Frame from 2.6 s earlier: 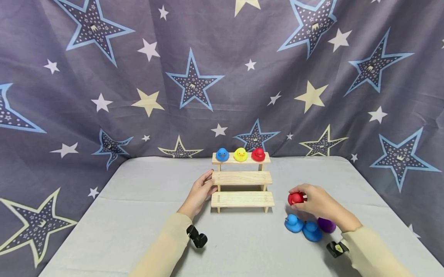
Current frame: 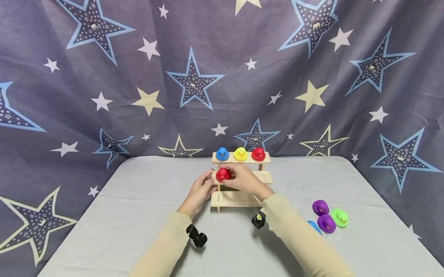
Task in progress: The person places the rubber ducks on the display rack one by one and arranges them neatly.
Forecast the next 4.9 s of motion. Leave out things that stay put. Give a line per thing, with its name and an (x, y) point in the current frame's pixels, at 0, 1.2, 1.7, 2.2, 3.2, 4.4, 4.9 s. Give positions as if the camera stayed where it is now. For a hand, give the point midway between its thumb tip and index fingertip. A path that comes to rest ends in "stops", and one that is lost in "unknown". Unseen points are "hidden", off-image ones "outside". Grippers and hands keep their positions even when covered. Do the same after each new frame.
right hand: (217, 174) (218, 174) (226, 176) (240, 182) (270, 204) (281, 221) (280, 221)

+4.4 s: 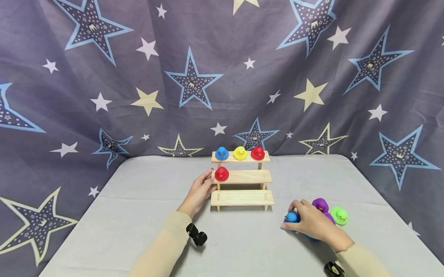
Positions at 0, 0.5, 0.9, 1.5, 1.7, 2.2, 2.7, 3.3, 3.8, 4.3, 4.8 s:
blue rubber duck: (293, 219) (292, 218) (292, 216) (294, 212) (294, 208) (288, 200) (269, 187) (253, 181) (243, 176) (241, 175) (239, 175)
right hand: (280, 219) (280, 219) (280, 218) (282, 214) (281, 209) (275, 200) (259, 188) (246, 182) (237, 178) (235, 175) (235, 174)

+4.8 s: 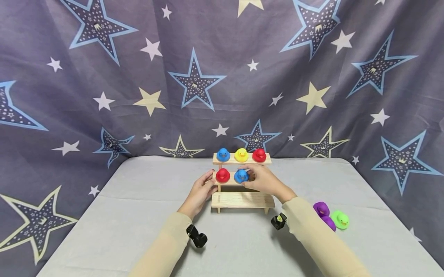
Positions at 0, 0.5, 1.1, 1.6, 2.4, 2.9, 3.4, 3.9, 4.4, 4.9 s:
right hand: (236, 176) (237, 176) (246, 178) (260, 181) (287, 186) (301, 193) (309, 204) stops

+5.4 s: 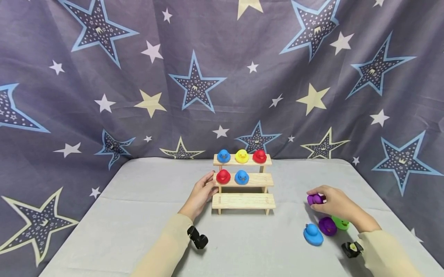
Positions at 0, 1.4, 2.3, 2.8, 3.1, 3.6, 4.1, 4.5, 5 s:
purple rubber duck: (316, 199) (277, 184) (263, 177) stops
right hand: (303, 200) (268, 184) (255, 177) (255, 177) (255, 177) (258, 177) (268, 180) (277, 185) (292, 195)

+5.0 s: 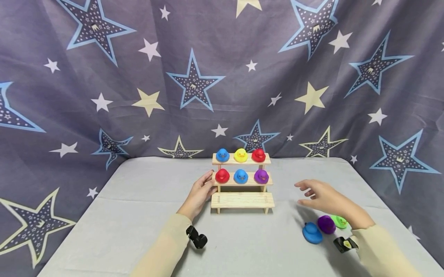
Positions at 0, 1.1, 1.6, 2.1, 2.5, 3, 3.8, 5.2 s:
purple rubber duck: (326, 225) (326, 225) (326, 222) (325, 222) (325, 222) (322, 215) (300, 206) (242, 204)
right hand: (291, 194) (313, 218) (317, 223) (315, 225) (314, 224) (311, 217) (289, 206) (234, 205)

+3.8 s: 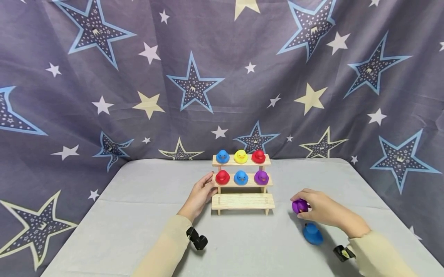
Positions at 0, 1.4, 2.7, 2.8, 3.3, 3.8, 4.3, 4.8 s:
purple rubber duck: (300, 206) (242, 205) (224, 201) stops
right hand: (289, 207) (234, 206) (217, 200) (217, 200) (218, 199) (218, 199) (222, 199) (234, 202)

